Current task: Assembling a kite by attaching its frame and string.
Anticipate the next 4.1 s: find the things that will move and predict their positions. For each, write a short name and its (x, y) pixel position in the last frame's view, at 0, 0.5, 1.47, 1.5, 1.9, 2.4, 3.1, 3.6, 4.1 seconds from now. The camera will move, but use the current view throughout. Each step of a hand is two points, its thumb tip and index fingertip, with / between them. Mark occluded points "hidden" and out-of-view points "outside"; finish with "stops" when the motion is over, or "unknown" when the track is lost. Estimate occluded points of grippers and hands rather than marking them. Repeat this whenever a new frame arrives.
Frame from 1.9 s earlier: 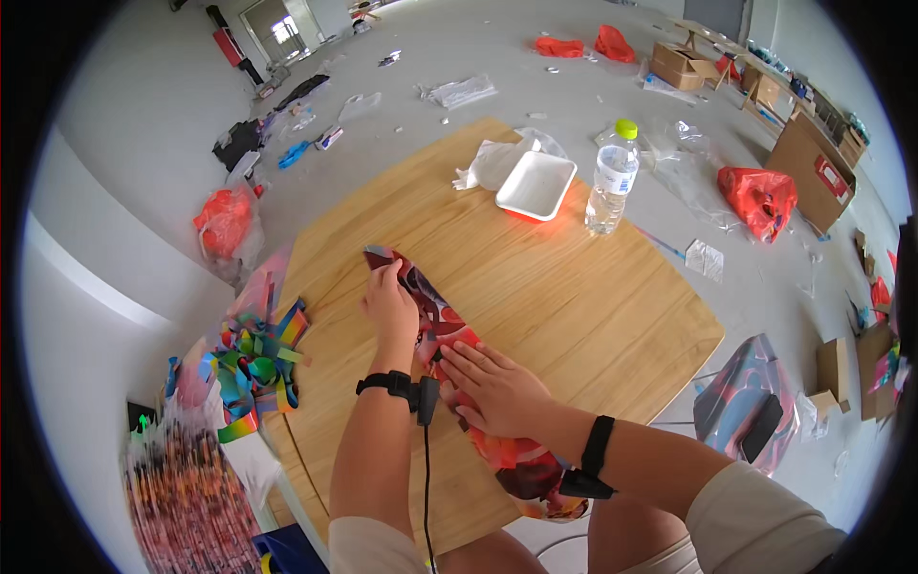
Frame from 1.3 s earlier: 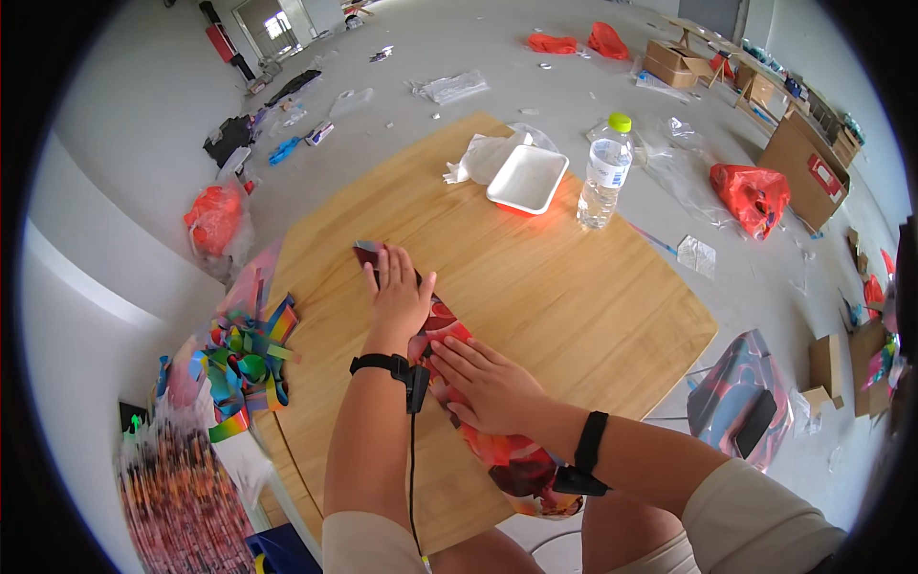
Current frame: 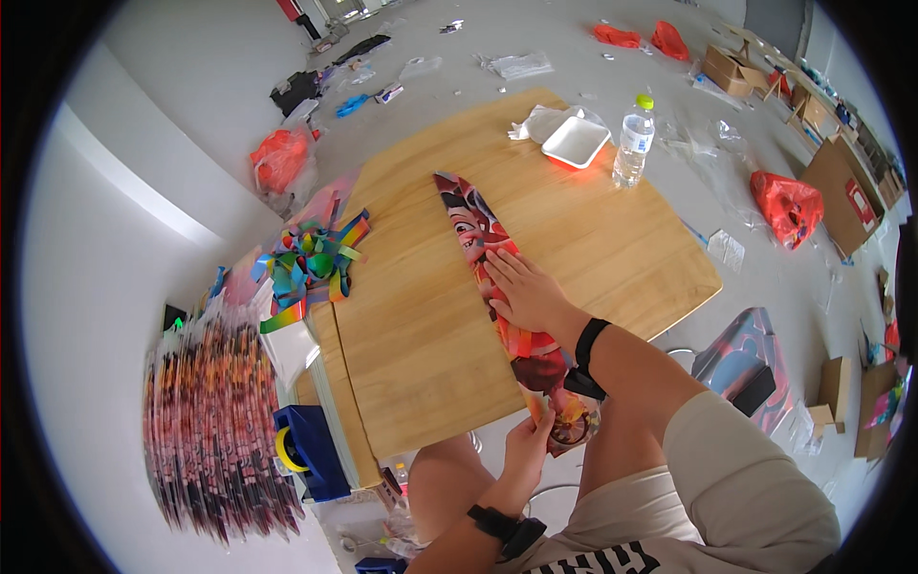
folded red cartoon-print kite: (501, 287) (514, 301) (512, 300) (511, 299) (508, 296) (508, 285) (507, 272) (497, 269) (499, 263)
left hand: (549, 413)/(559, 417) (545, 456)/(554, 454) (544, 466)/(549, 465) (543, 465)/(548, 462) (516, 400)/(516, 364) (524, 393)/(531, 379) (517, 353)/(512, 352) (510, 347)/(502, 345) (571, 359)/(541, 320)

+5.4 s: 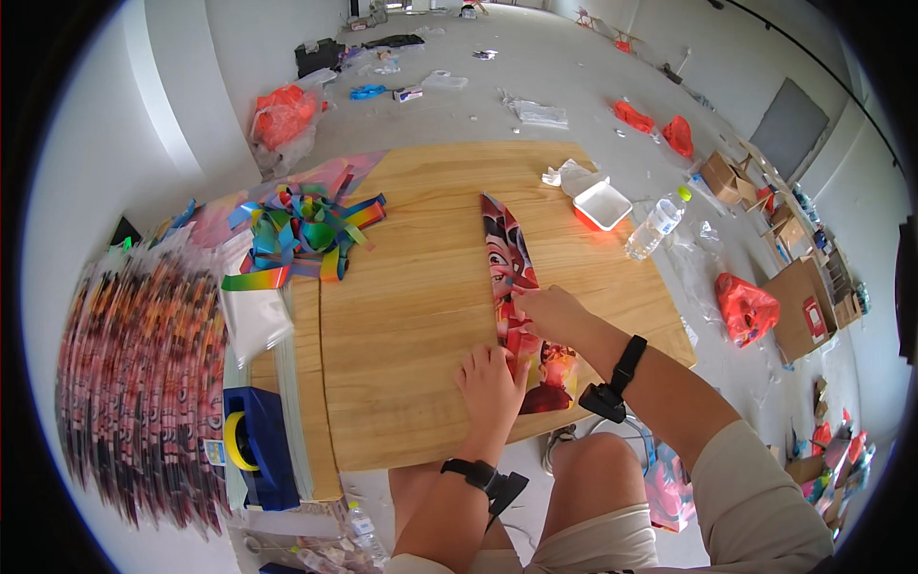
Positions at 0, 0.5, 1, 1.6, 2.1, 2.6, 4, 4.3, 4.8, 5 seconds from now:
left hand: (522, 365)/(507, 358) (515, 360)/(506, 363) (510, 359)/(499, 360) (565, 400)/(547, 354) (550, 400)/(536, 362) (499, 378)/(483, 374) (547, 397)/(533, 362) (553, 402)/(532, 362) (555, 415)/(552, 368) (557, 411)/(552, 366)
right hand: (524, 332)/(530, 318) (511, 320)/(529, 314) (517, 324)/(524, 320) (509, 323)/(516, 318) (505, 322)/(511, 317) unknown

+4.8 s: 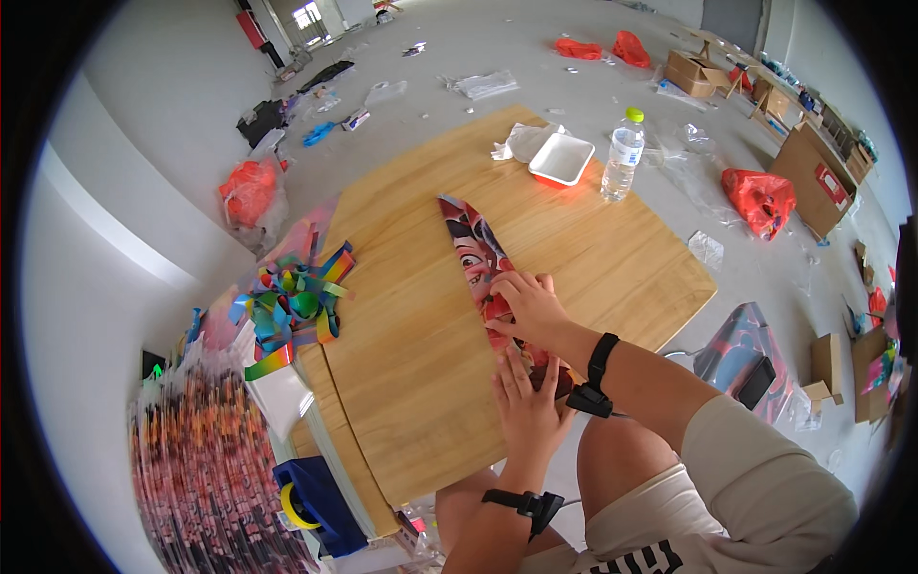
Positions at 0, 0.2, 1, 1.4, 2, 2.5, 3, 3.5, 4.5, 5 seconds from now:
folded red cartoon-print kite: (493, 287) (492, 287) (500, 292) (500, 294) (496, 294) (496, 293) (491, 284) (548, 421) outside outside
left hand: (575, 397)/(555, 353) (576, 393)/(554, 352) (583, 432)/(575, 392) (482, 377)/(486, 371) (484, 333)/(479, 342) (487, 331)/(474, 343) (499, 330)/(496, 323) (560, 508)/(549, 493) outside outside
right hand: (495, 321)/(498, 294) (504, 327)/(505, 298) (506, 371)/(498, 328) (508, 372)/(500, 327) (507, 373)/(507, 325) (508, 373)/(510, 331) (561, 328)/(570, 288) (603, 503)/(576, 470) outside outside

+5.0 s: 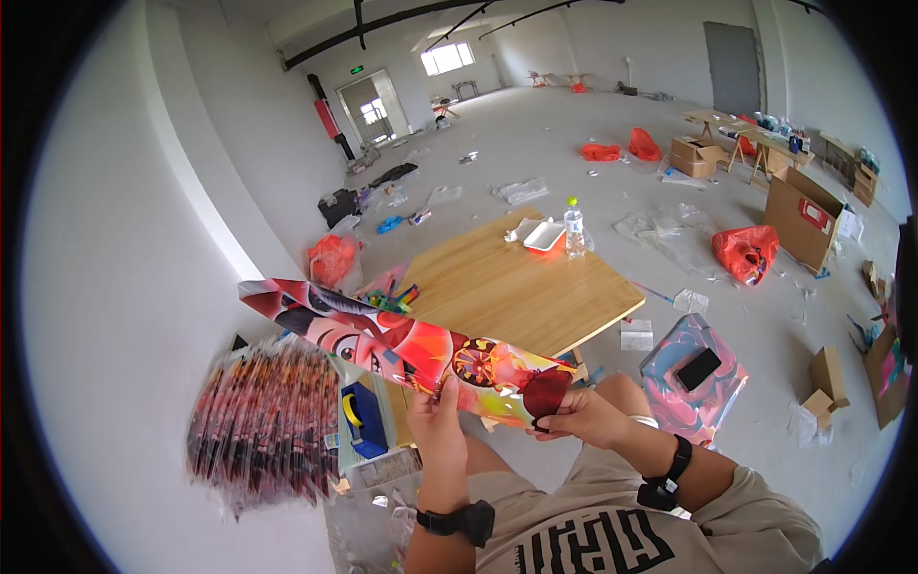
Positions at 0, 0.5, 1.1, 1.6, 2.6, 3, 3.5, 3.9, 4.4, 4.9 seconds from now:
folded red cartoon-print kite: (409, 352) (422, 357) (501, 365) (507, 360) (517, 377) (561, 368) (558, 383) (555, 384) (556, 379) (563, 375)
left hand: (450, 380)/(448, 372) (459, 395)/(455, 379) (511, 418)/(510, 410) (498, 409)/(493, 413) (482, 420)/(486, 417) (397, 465)/(399, 464) (387, 467)/(390, 466) (358, 406)/(365, 404) (380, 370)/(377, 369) (361, 370)/(362, 371)
right hand: (542, 423)/(527, 412) (569, 404)/(545, 393) (540, 410)/(526, 412) (525, 413)/(512, 410) (529, 414)/(520, 412) (564, 397)/(556, 393) (561, 408)/(552, 406) (559, 411)/(552, 408) (561, 407)/(554, 405) (567, 404)/(560, 401)

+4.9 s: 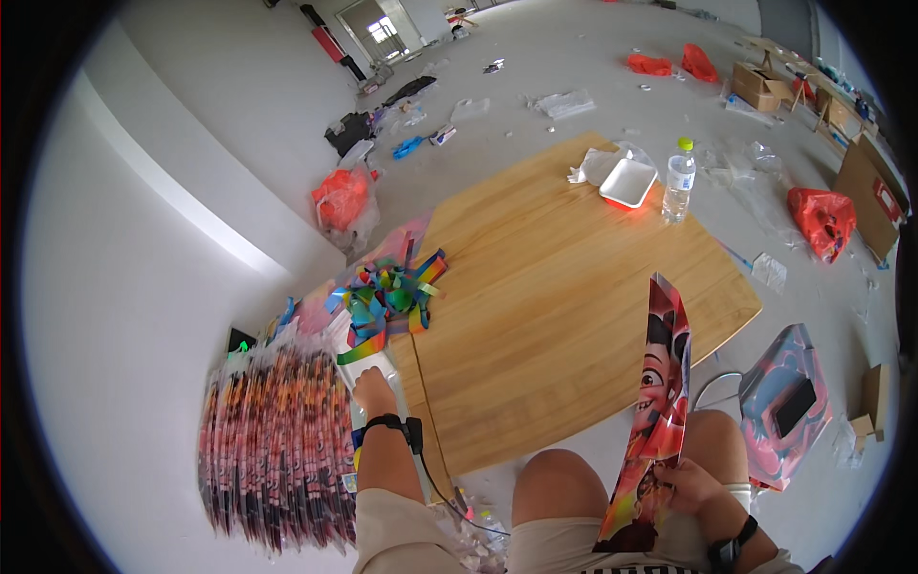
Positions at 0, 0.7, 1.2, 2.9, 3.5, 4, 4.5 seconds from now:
folded red cartoon-print kite: (657, 423) (652, 429) (644, 434) (665, 439) (670, 450) (688, 450) (693, 449)
long clear plastic sleeve: (372, 370) (353, 347) (331, 351) (513, 469) (497, 446) (503, 402) (497, 378)
left hand: (377, 380)/(378, 379) (333, 366)/(334, 367) (281, 367)/(276, 366) (492, 492)/(478, 487) (438, 486)/(434, 504) (524, 451)/(531, 451) (500, 436)/(504, 427)
right hand: (657, 470)/(649, 462) (651, 473)/(642, 466) (643, 477)/(631, 469) (658, 475)/(649, 478) (667, 491)/(641, 478) (685, 494)/(655, 479) (692, 491)/(660, 480)

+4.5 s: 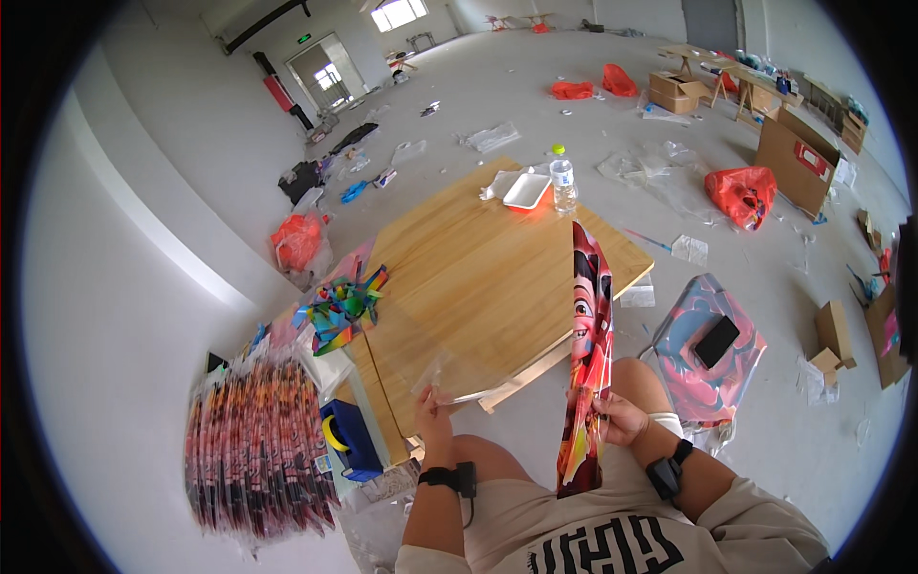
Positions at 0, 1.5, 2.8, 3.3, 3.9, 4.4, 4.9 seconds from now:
folded red cartoon-print kite: (590, 363) (553, 373) (534, 386) (559, 358) (682, 444) (677, 446) (674, 437)
long clear plastic sleeve: (433, 352) (464, 373) (439, 354) (443, 363) (454, 359) (448, 355) (447, 357)
left hand: (443, 401)/(446, 394) (462, 394)/(466, 378) (442, 408)/(454, 405) (492, 420)/(502, 415) (511, 399)/(526, 396) stops
right hand: (599, 398)/(570, 396) (558, 411)/(545, 408) (549, 423)/(536, 421) (575, 394)/(564, 395) (729, 464)/(731, 472) (724, 467)/(729, 472) (718, 459)/(725, 460)

